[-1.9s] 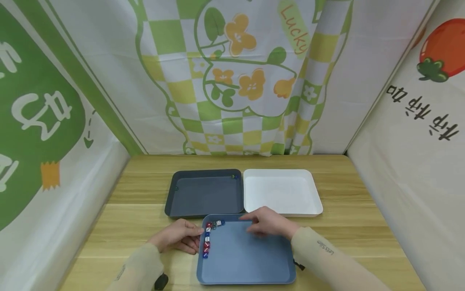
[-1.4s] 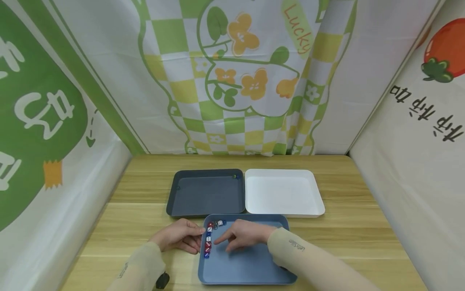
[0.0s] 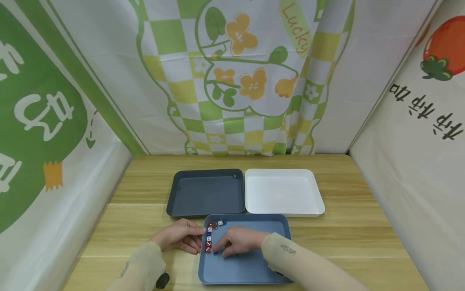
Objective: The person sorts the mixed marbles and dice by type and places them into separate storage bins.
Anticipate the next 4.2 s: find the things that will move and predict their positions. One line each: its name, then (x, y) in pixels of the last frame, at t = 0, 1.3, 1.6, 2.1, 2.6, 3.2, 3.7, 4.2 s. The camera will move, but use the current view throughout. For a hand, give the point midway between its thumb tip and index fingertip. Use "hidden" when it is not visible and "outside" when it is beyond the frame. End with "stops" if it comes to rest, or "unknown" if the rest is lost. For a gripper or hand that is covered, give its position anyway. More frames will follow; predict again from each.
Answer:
small blue die: (216, 253) (227, 240) (239, 224) (256, 200) (268, 184) (284, 181) (294, 182) (293, 186)
right hand: (211, 251) (220, 239) (232, 222) (248, 200) (260, 185) (276, 181) (285, 184) (285, 186)

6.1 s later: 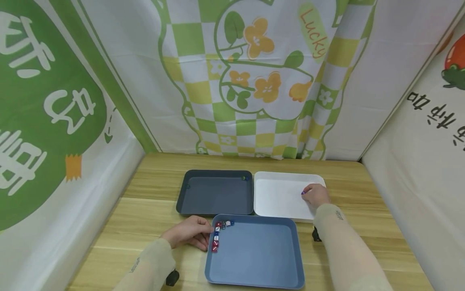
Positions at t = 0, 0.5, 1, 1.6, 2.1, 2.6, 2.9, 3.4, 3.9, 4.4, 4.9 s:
right hand: (296, 195) (296, 189) (286, 181) (264, 188) (245, 199) (231, 213) (224, 221) (218, 231) (215, 238) (213, 244) (212, 246)

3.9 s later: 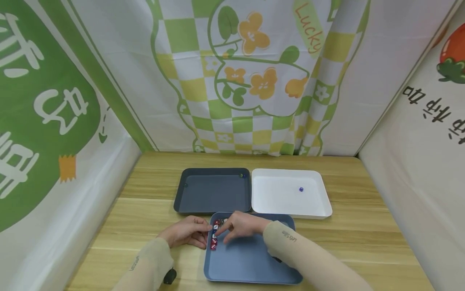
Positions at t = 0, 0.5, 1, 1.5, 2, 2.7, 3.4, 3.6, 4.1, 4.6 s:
red die with white pips: (214, 247) (214, 247) (213, 248) (213, 249) (213, 250) (213, 251) (222, 243) (228, 239) (236, 228) (248, 208)
right hand: (213, 236) (211, 243) (210, 245) (211, 246) (209, 247) (207, 249) (215, 242) (220, 238) (228, 226) (241, 208)

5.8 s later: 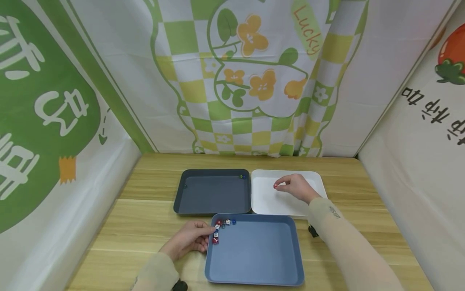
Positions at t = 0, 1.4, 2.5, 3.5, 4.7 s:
right hand: (268, 186) (270, 189) (273, 192) (270, 186) (243, 197)

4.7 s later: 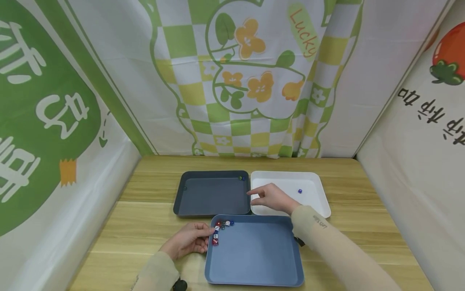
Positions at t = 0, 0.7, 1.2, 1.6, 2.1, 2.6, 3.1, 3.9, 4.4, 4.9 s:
right hand: (242, 198) (231, 211) (223, 222) (218, 231) (215, 238) (213, 241) (213, 242) (210, 245) stops

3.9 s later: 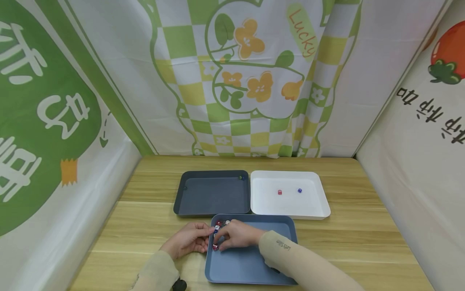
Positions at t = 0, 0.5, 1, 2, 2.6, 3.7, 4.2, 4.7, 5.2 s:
red die with white pips: (215, 247) (215, 247) (215, 248) (215, 250) (218, 246) (238, 222) (248, 208) (260, 196) (271, 191)
right hand: (211, 244) (210, 244) (210, 245) (209, 247) (213, 244) (231, 223) (241, 208) (253, 197) (264, 192)

